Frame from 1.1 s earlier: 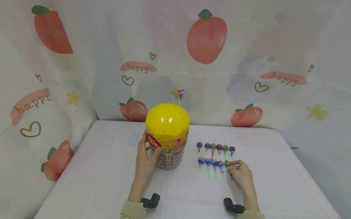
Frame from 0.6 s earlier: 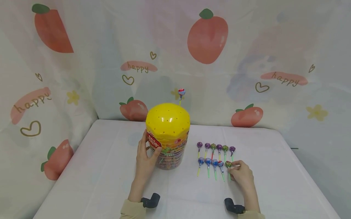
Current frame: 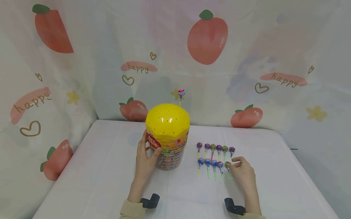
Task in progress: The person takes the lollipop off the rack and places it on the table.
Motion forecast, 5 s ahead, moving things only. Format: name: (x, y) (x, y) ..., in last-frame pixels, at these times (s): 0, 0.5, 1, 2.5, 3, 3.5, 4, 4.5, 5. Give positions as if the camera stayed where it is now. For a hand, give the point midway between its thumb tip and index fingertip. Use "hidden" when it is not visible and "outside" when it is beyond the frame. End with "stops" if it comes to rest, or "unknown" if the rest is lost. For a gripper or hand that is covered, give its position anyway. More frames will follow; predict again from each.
right hand: (237, 162) (237, 152) (230, 136) (198, 100) (190, 95) stops

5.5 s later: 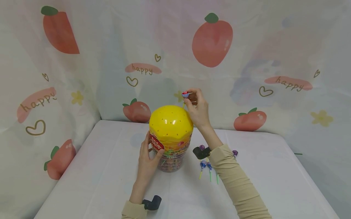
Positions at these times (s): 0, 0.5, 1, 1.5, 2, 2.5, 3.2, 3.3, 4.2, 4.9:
red and blue lollipop with yellow stick: (185, 96) (186, 95) (188, 91) (197, 90) (206, 102) (215, 118) (230, 141) (231, 144) (239, 162) (238, 169)
right hand: (191, 95) (192, 95) (194, 90) (203, 89) (212, 102) (220, 118) (235, 139) (237, 143) (246, 160) (245, 167)

